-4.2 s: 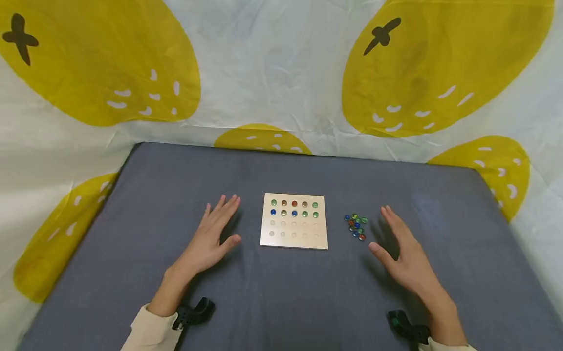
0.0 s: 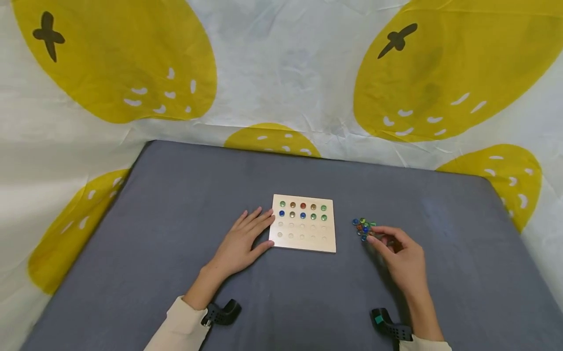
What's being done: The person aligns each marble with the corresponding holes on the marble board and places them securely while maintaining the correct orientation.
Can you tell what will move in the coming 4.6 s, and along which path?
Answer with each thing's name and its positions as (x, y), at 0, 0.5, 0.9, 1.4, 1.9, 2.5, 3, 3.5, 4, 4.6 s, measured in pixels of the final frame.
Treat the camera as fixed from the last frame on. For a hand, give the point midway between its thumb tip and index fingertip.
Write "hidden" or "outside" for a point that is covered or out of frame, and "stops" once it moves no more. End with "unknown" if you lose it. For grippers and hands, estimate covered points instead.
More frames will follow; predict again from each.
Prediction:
amber glass marble: (371, 233) (340, 223) (319, 222) (294, 218) (284, 221) (281, 224) stops
right hand: (378, 236) (346, 226) (324, 225) (298, 220) (288, 222) stops

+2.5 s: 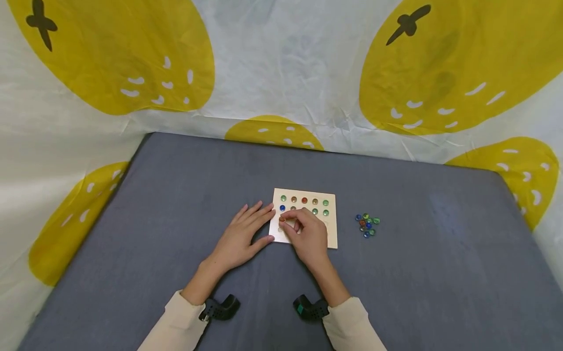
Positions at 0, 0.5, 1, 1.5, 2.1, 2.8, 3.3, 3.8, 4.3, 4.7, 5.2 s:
right hand: (286, 221) (286, 220) (286, 220) (287, 220) (286, 219) (329, 212) (375, 222) (381, 234) (376, 238) stops

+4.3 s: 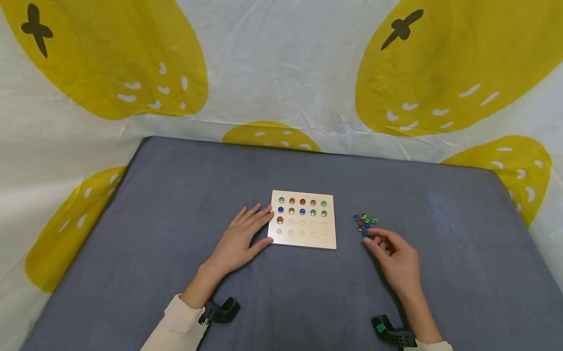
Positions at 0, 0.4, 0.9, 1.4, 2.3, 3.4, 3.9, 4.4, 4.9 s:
light blue glass marble: (365, 234) (365, 234) (364, 236) (364, 239) (363, 240) (351, 226) (336, 222) (320, 218) (306, 218)
right hand: (374, 238) (372, 238) (372, 238) (370, 241) (370, 242) (357, 228) (341, 223) (324, 220) (310, 219)

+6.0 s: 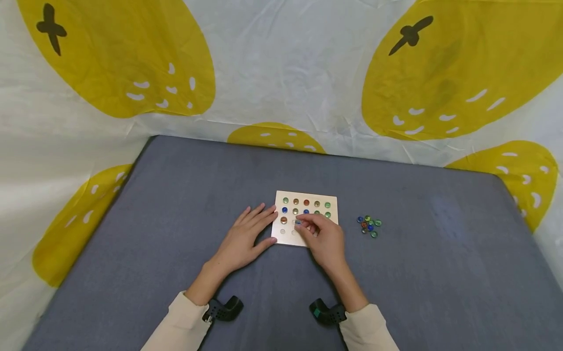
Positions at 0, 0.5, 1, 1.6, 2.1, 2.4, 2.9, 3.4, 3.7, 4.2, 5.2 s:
right hand: (302, 223) (301, 223) (301, 221) (300, 221) (300, 221) (300, 222) (300, 222) (300, 222) (300, 222) (301, 222) (332, 221)

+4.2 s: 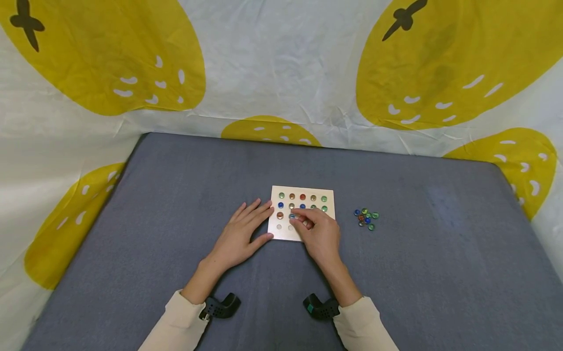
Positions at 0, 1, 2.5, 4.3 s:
right hand: (296, 216) (327, 213) (380, 225) (376, 230)

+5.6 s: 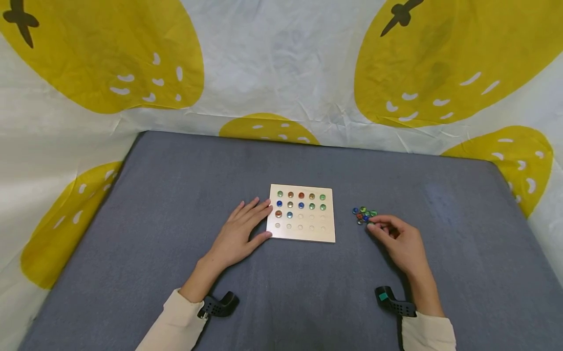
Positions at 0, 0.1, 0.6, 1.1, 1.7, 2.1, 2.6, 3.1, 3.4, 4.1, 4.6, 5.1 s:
green glass marble: (371, 224) (371, 223) (369, 219) (351, 212) (328, 213) (316, 214) (305, 214) (303, 215) stops
right hand: (376, 224) (377, 224) (376, 221) (356, 214) (334, 216) (321, 217) (309, 217) stops

